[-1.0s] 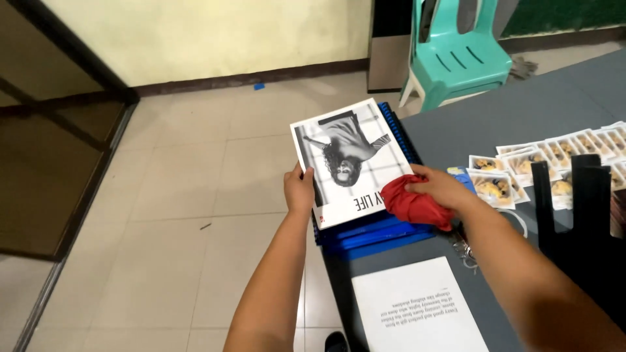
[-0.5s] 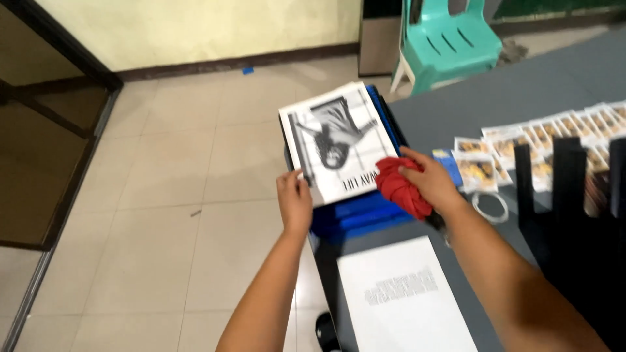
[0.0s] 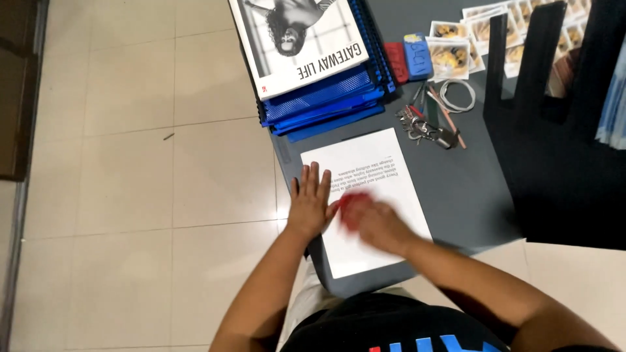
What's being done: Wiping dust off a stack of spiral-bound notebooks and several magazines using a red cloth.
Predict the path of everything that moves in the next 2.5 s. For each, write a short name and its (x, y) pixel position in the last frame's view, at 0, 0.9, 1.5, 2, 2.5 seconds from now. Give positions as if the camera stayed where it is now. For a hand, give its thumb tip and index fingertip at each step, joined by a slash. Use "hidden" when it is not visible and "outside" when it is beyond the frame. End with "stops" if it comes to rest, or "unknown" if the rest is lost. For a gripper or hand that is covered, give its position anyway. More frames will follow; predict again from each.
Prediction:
red cloth: (353, 208) (499, 171) (419, 156) (481, 235) (481, 235)
magazine with color photo cover and white back: (366, 201) (392, 185) (372, 191) (376, 163) (320, 28)
left hand: (338, 196)/(327, 164) (362, 240)/(388, 224) (342, 254)/(360, 239) (321, 242)/(338, 218) (302, 88)/(315, 62)
right hand: (364, 234)/(350, 226) (490, 176)/(498, 154) (423, 168)/(410, 144) (530, 158)/(443, 151) (378, 34)/(365, 13)

